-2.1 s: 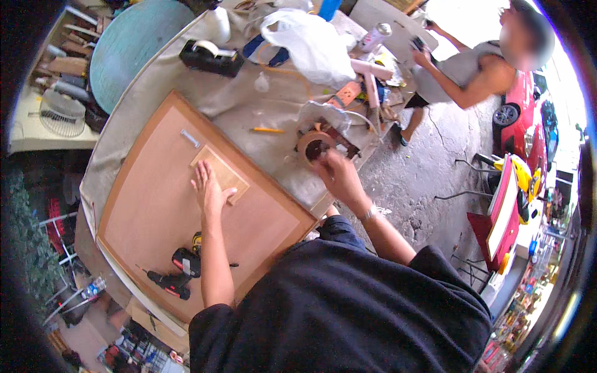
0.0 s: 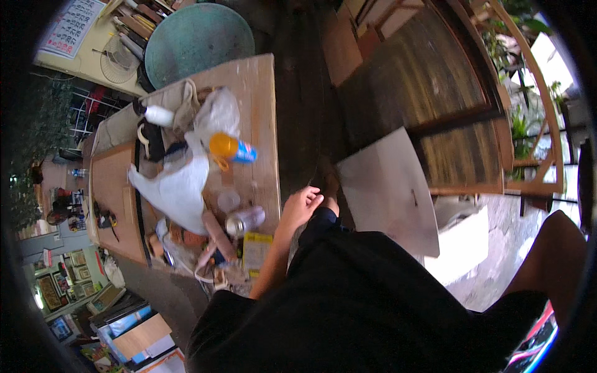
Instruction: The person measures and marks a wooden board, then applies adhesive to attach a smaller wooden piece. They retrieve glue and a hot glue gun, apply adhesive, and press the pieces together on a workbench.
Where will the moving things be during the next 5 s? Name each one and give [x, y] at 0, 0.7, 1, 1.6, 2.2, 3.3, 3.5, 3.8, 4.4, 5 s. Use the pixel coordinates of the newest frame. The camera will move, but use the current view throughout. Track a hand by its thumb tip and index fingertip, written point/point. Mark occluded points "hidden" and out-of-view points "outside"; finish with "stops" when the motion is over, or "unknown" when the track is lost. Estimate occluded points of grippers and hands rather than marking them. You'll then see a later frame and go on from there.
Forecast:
left hand: [323, 196]/[318, 190] [294, 39]/[292, 41] [274, 10]/[276, 14] [265, 17]/[265, 22] outside outside outside outside outside outside

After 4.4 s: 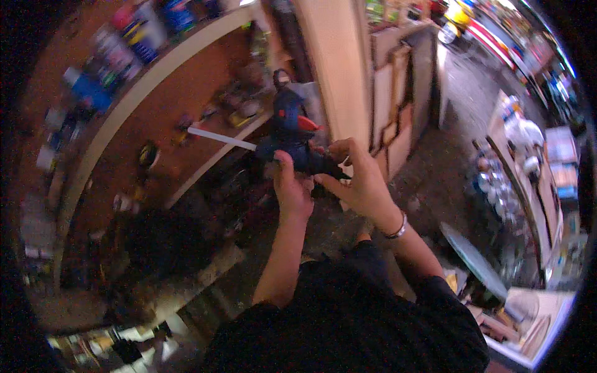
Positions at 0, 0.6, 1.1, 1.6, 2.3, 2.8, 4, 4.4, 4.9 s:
blue hot glue gun: [293, 149] [464, 131] [478, 121] [479, 90] [481, 61] [476, 54] [507, 70] [526, 102] [550, 134]
left hand: [278, 151]/[292, 141] [469, 127]/[463, 121] [483, 117]/[477, 115] [483, 87]/[478, 84] [484, 59]/[481, 62] [478, 52]/[475, 53] [507, 70]/[507, 72] [526, 100]/[527, 103] [551, 131]/[551, 138]
right hand: [325, 173]/[333, 153] [490, 155]/[491, 155] [498, 141]/[502, 139] [496, 102]/[497, 101] [509, 90]/[509, 91] [537, 99]/[538, 100] [568, 138]/[569, 141] [560, 108]/[561, 113] [545, 107]/[544, 108]

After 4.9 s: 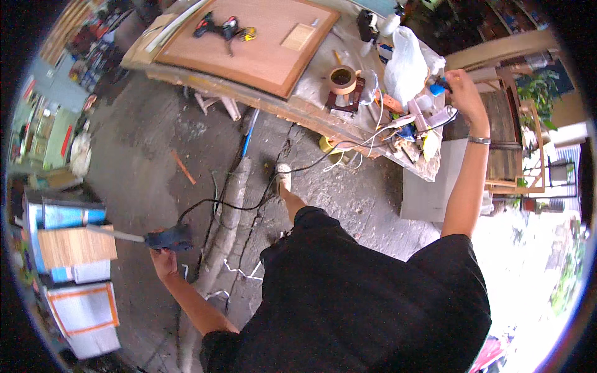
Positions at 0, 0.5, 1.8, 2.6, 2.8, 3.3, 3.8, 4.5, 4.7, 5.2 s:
blue hot glue gun: [166, 240] [135, 144] [172, 67] [266, 49] [276, 43] [273, 25] [254, 12] [265, 17] [314, 25] [375, 42]
left hand: [163, 250]/[155, 233] [134, 140]/[136, 131] [179, 59]/[175, 62] [266, 55]/[262, 50] [274, 41]/[274, 32] [199, 28]/[202, 33] [205, 24]/[206, 30] [218, 38]/[219, 45] [226, 42]/[226, 49] [295, 31]/[291, 32]
right hand: [444, 72]/[441, 71] [383, 92]/[386, 91] [392, 109]/[391, 109] [286, 60]/[283, 53] [276, 59]/[277, 55] [270, 27]/[275, 32] [255, 11]/[253, 21] [250, 22]/[262, 28] [297, 29]/[308, 35] [357, 44]/[363, 44]

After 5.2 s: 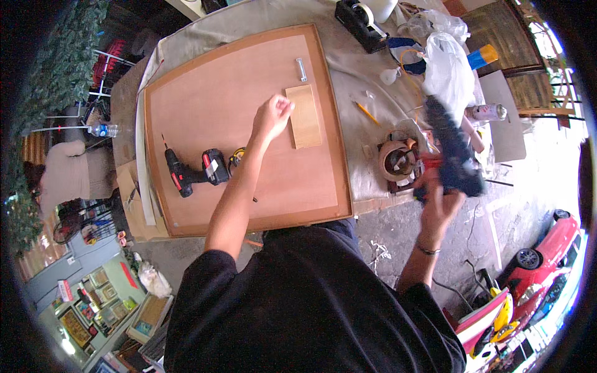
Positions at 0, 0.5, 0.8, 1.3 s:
blue hot glue gun: [453, 157] [392, 153] [358, 162] [313, 188]
small metal handle: [301, 69] [276, 80] [231, 110] [238, 129]
left hand: [292, 105]/[285, 104] [278, 82]/[272, 86] [235, 110]/[231, 114] [236, 123]/[229, 128]
right hand: [433, 172]/[436, 160] [382, 172]/[380, 164] [353, 180]/[353, 172] [315, 202]/[320, 189]

